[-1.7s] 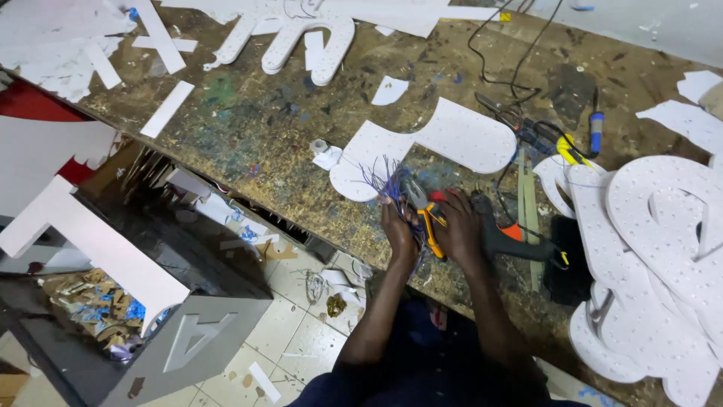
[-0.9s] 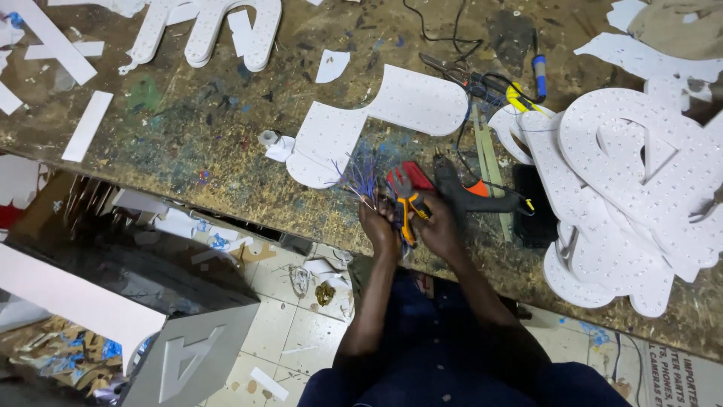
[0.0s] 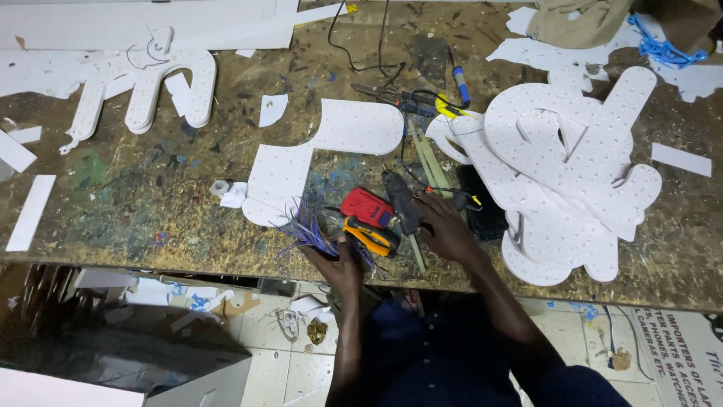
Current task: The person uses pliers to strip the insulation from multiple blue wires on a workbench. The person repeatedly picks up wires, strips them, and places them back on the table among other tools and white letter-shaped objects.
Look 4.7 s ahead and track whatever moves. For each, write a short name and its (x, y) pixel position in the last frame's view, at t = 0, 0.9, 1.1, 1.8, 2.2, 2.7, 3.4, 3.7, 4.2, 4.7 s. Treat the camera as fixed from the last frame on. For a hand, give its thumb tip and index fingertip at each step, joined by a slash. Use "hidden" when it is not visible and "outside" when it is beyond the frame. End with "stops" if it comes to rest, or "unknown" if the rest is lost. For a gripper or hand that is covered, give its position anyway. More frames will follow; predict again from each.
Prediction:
black glue gun: (407, 206) (427, 205) (426, 208) (419, 206) (419, 206) (419, 206) (419, 206) (419, 206) (411, 202) (440, 187)
black smartphone: (480, 203) (474, 179) (474, 180) (509, 201) (531, 200) (503, 223) (496, 239) (505, 222) (516, 235) (516, 235)
black keypad phone: hidden hidden hidden hidden hidden (550, 227) (539, 218) stops
stack of white perforated letters: (561, 170) (565, 173) (565, 172) (571, 166) (581, 161) (572, 164) stops
left hand: (347, 240)/(300, 246) (429, 223)/(420, 208) (428, 227)/(419, 213) (421, 224)/(421, 215) (421, 225)/(422, 215) (417, 225)/(420, 216) (417, 226)/(419, 218) (418, 225)/(419, 219) (407, 228)/(409, 220) (340, 236)/(331, 219)
right hand: (422, 229)/(411, 200) (465, 211)/(471, 187) (469, 217)/(470, 184) (505, 217)/(517, 186) (532, 214)/(539, 182) (503, 250)/(507, 218) (494, 264)/(500, 228) (507, 248)/(506, 224) (428, 230)/(425, 200) (453, 206)/(443, 179)

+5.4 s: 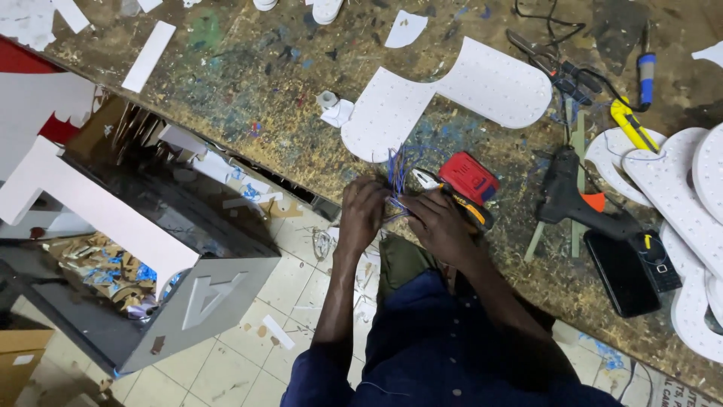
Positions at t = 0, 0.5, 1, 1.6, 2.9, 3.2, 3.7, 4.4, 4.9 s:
orange-handled pliers: (453, 194) (453, 194) (453, 194) (453, 194) (453, 194) (453, 194) (453, 194) (477, 168) (521, 201)
bundle of blue wires: (395, 187) (433, 176) stops
single thin wire: hidden hidden hidden hidden hidden hidden (456, 205) (450, 190) (484, 174)
left hand: (384, 197)/(393, 192) (386, 161)/(393, 161) (356, 140)/(350, 123) (426, 256)/(426, 252) (437, 230)/(441, 219) (440, 222)/(446, 214) (446, 195)/(459, 192) (427, 181)/(427, 178) (469, 163)/(466, 166)
right hand: (405, 218)/(398, 202) (427, 179)/(419, 178) (505, 151)/(511, 137) (494, 237)/(488, 221) (448, 257)/(464, 234) (459, 233)/(455, 211) (478, 208)/(476, 197) (477, 183)/(491, 156) (514, 197)/(512, 185)

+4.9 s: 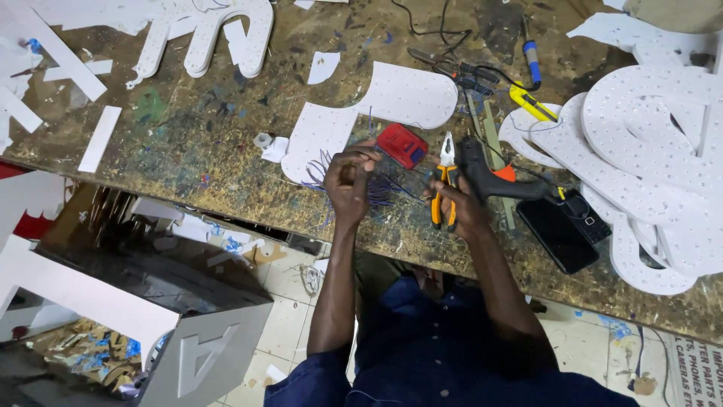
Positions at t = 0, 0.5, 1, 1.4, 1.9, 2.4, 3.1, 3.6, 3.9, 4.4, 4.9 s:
orange-handled pliers: (445, 183) (426, 204) (430, 183) (451, 177) (436, 199) (430, 178) (418, 190) stops
blue soldering iron: (531, 54) (531, 54) (531, 54) (531, 54) (531, 54) (531, 54) (536, 41) (570, 21) (545, 43) (535, 63) (533, 78)
black and orange snips: (446, 69) (446, 69) (446, 69) (446, 69) (446, 69) (446, 69) (464, 63) (462, 67) (468, 51) (421, 34) (407, 87)
single thin wire: (398, 166) (391, 181) (367, 166) (370, 168) (413, 191) (423, 172) hidden hidden hidden hidden hidden
left hand: (371, 158)/(369, 161) (354, 166)/(354, 166) (306, 175)/(305, 177) (309, 171)/(305, 173) (402, 191)/(408, 187) (418, 170)/(418, 167) (457, 63)/(460, 67) (441, 63)/(442, 52) (439, 71)/(432, 58) (403, 42)/(391, 44) (409, 111)/(415, 115)
right hand: (436, 181)/(434, 172) (413, 203)/(416, 188) (414, 175)/(429, 164) (436, 166)/(449, 156) (428, 195)/(430, 180) (422, 198)/(438, 169) (529, 58)/(551, 39) (552, 34)/(558, 39) (532, 59)/(527, 70) (525, 78)/(522, 82) (518, 90)/(518, 85)

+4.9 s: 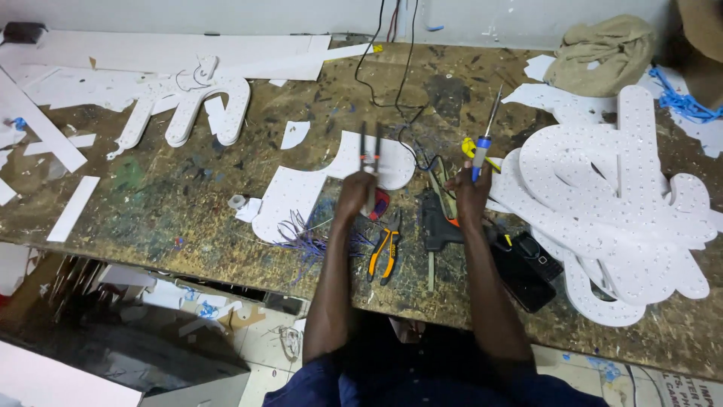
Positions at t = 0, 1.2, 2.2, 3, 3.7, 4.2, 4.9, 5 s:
orange-handled pliers: (386, 244) (386, 244) (386, 244) (386, 244) (386, 244) (389, 263) (407, 256) (407, 256)
red battery pack: (376, 205) (306, 197) (296, 200) (296, 200) (296, 200) (296, 200) (303, 194) (302, 197)
blue soldering iron: (481, 150) (478, 181) (379, 186) (391, 205) (392, 201) (396, 207) stops
black and orange snips: (369, 162) (371, 182) (382, 171) stops
left hand: (374, 182)/(380, 185) (373, 195)/(366, 203) (367, 189)/(353, 179) (351, 185)/(345, 167) (349, 208)/(355, 191) (365, 201)/(364, 178) (347, 204)/(351, 192) (342, 212)/(346, 202)
right hand: (470, 161)/(470, 156) (472, 195)/(484, 189) (385, 195)/(385, 184) (402, 222)/(400, 208) (404, 224)/(403, 208) (378, 268)/(382, 257) (398, 278)/(398, 253) (398, 277)/(398, 252)

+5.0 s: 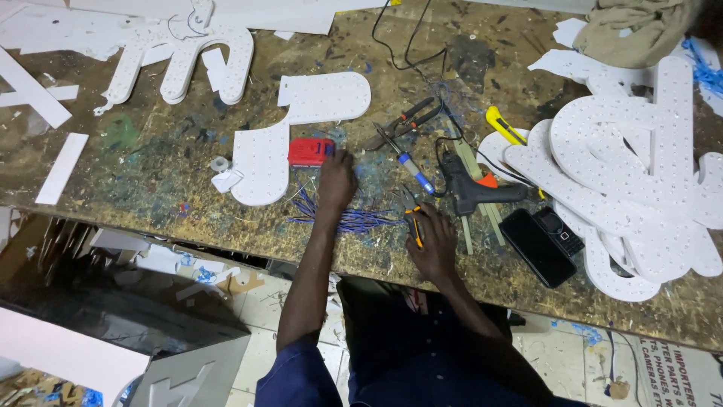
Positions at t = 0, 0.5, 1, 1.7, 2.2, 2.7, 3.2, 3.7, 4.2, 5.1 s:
orange-handled pliers: (415, 217) (435, 214) (425, 225) (435, 234) (447, 232) (448, 235) (454, 238) (443, 240) (436, 255) (470, 278)
bundle of blue wires: (339, 217) (339, 217) (330, 219) (289, 217) (311, 214) stops
red battery pack: (311, 153) (300, 150) (294, 145) stops
single thin wire: hidden (399, 220) (396, 223) (415, 229) (429, 233) (432, 239) (427, 233) (429, 228) (420, 237) (461, 285)
left hand: (351, 170)/(355, 161) (323, 178)/(323, 175) (388, 221)/(377, 200) (337, 197)/(339, 189) (430, 226)/(429, 227) (428, 241)/(433, 230) (414, 232)/(419, 225) (423, 226)/(426, 221) (415, 230)/(417, 227) (465, 282)/(468, 279)
right hand: (409, 236)/(410, 212) (436, 227)/(429, 197) (422, 237)/(431, 197) (425, 254)/(439, 214) (428, 241)/(443, 225) (432, 243)/(447, 226) (448, 234)/(439, 225) (431, 237)/(429, 224) (429, 262)/(433, 232) (460, 289)/(459, 251)

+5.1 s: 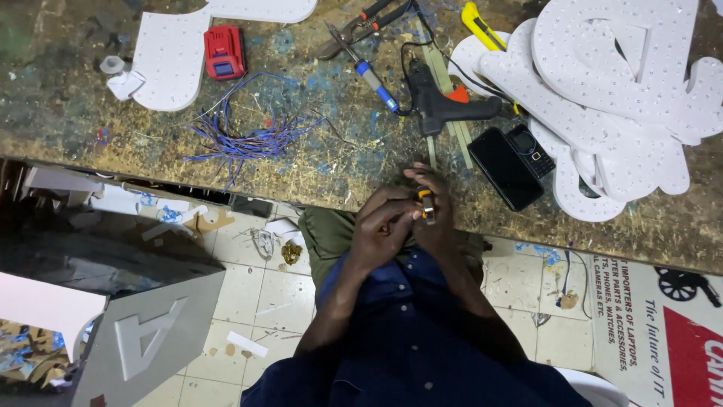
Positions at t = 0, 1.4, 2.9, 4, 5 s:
orange-handled pliers: (426, 205) (400, 178) (414, 162) (417, 166) (383, 161)
single thin wire: (416, 213) (386, 146) (397, 148) (385, 154) (366, 140)
left hand: (419, 210)/(422, 206) (377, 144)/(383, 136) (383, 146)/(395, 141) (375, 159)/(382, 161) (348, 136)/(360, 135)
right hand: (414, 217)/(416, 176) (387, 183)/(381, 166) (406, 182)/(396, 145) (404, 175)/(399, 149) (373, 186)/(370, 167)

